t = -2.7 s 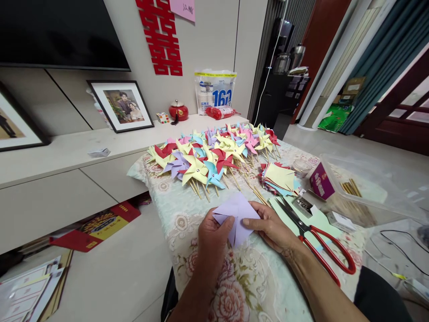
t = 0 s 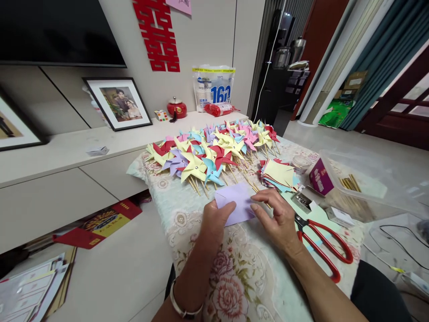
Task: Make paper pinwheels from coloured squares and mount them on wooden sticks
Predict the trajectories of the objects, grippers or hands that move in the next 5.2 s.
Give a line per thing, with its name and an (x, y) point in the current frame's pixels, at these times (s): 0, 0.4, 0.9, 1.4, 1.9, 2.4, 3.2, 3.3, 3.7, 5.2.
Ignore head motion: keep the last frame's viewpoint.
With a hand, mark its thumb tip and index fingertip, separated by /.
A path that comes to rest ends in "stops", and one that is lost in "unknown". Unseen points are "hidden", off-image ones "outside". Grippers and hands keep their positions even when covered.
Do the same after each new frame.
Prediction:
purple paper pinwheel sheet: (235, 203) (228, 199) (230, 197) (232, 199) (234, 201) (235, 201) (237, 217) (238, 220) (241, 223) (239, 213)
left hand: (238, 203)/(236, 196) (234, 200)/(232, 196) (236, 201)/(235, 196) (235, 204)/(236, 206) (236, 207)/(238, 211) (238, 210)/(238, 213) (232, 222)/(234, 225) (230, 224)/(232, 226) (231, 226)/(231, 225) (241, 215)/(240, 219)
right hand: (253, 204)/(251, 200) (238, 218)/(232, 218) (238, 216)/(236, 220) (243, 211)/(244, 221) (245, 212)/(246, 220) (244, 211)/(246, 220) (254, 201)/(251, 184) (250, 207)/(244, 189) (243, 226)/(237, 194) (245, 211)/(245, 188)

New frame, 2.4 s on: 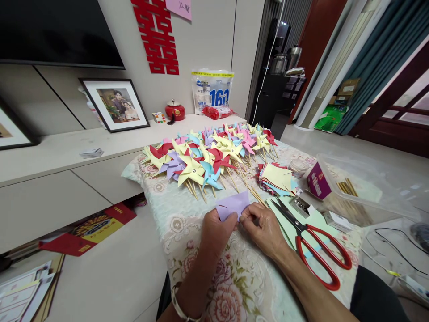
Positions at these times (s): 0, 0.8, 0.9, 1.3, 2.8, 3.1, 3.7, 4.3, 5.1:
purple paper pinwheel sheet: (234, 206) (236, 223) (237, 226) (240, 228) (238, 218) (229, 211) (230, 210) (233, 211) (234, 213)
left hand: (237, 214)/(237, 218) (230, 227)/(232, 231) (229, 229)/(231, 231) (230, 232)/(230, 231) (240, 221)/(239, 224) (233, 213)/(231, 218) (235, 215)/(230, 224) (237, 218)/(236, 223) (239, 221)/(235, 226)
right hand: (243, 216)/(245, 225) (254, 205)/(249, 188) (249, 212)/(243, 193) (242, 232)/(235, 198) (244, 216)/(244, 193) (246, 228)/(237, 223) (237, 228)/(238, 232) (243, 219)/(245, 226) (244, 221)/(246, 229)

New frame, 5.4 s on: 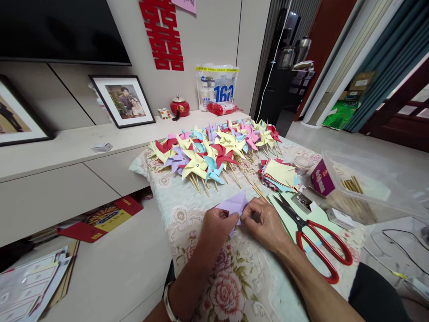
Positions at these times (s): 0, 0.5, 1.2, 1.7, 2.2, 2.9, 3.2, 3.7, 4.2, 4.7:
purple paper pinwheel sheet: (235, 207) (240, 215) (244, 230) (245, 231) (247, 213) (244, 213) (232, 205) (231, 205) (235, 208) (236, 209)
left hand: (239, 214)/(236, 219) (239, 219)/(239, 221) (233, 231)/(230, 229) (235, 233)/(231, 231) (245, 210)/(243, 210) (244, 213)/(245, 214) (233, 205)/(232, 209) (235, 207)/(232, 212) (237, 211)/(237, 217) (238, 212)/(239, 215)
right hand: (245, 215)/(247, 223) (250, 202)/(250, 188) (242, 231)/(237, 193) (245, 231)/(234, 196) (249, 213)/(249, 183) (246, 210)/(246, 186) (248, 214)/(240, 209) (238, 222)/(237, 225) (245, 215)/(246, 223) (247, 215)/(248, 223)

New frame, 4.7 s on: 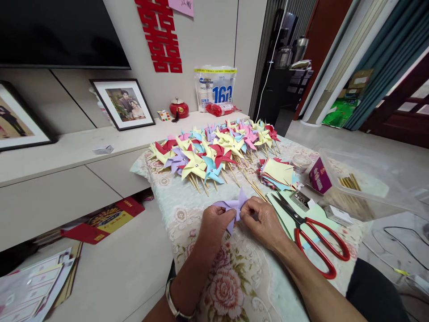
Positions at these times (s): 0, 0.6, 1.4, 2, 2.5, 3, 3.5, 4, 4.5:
purple paper pinwheel sheet: (235, 207) (235, 208) (237, 226) (240, 229) (242, 218) (242, 210) (242, 210) (228, 202) (229, 202)
left hand: (237, 210)/(237, 213) (237, 212)/(237, 215) (231, 225)/(231, 227) (232, 229)/(227, 223) (239, 210)/(236, 211) (246, 211)/(243, 213) (246, 211)/(246, 214) (230, 202)/(228, 207) (233, 205)/(233, 210)
right hand: (246, 213)/(247, 221) (245, 214)/(246, 222) (240, 223)/(235, 193) (243, 229)/(234, 195) (244, 218)/(240, 189) (245, 210)/(246, 185) (244, 211)/(243, 187) (246, 213)/(237, 205) (238, 216)/(237, 220)

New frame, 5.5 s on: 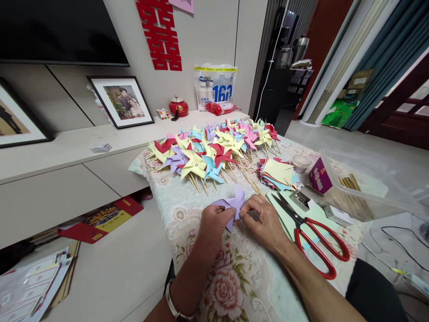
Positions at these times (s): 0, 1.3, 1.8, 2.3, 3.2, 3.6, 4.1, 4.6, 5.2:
purple paper pinwheel sheet: (234, 205) (235, 206) (235, 206) (239, 193) (243, 198) stops
left hand: (237, 209)/(237, 211) (239, 210)/(238, 209) (238, 212)/(239, 216) (240, 194)/(240, 196) (245, 197)/(242, 201) (244, 196)/(242, 199) (245, 197)/(245, 196) (246, 199)/(246, 198) (246, 198)/(246, 199)
right hand: (244, 212)/(245, 219) (245, 213)/(245, 220) (244, 212)/(245, 220) (263, 196)/(262, 188) (303, 198)/(300, 203) (303, 197)/(299, 203) (303, 196)/(298, 201) (301, 195)/(296, 200) (299, 195)/(294, 200)

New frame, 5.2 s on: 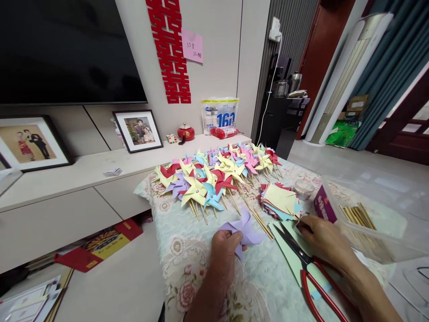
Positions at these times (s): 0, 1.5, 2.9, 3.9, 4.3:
right hand: (304, 227)/(300, 232) (308, 233)/(302, 237) (308, 233)/(304, 237) (309, 234)/(306, 239) (308, 231)/(308, 238)

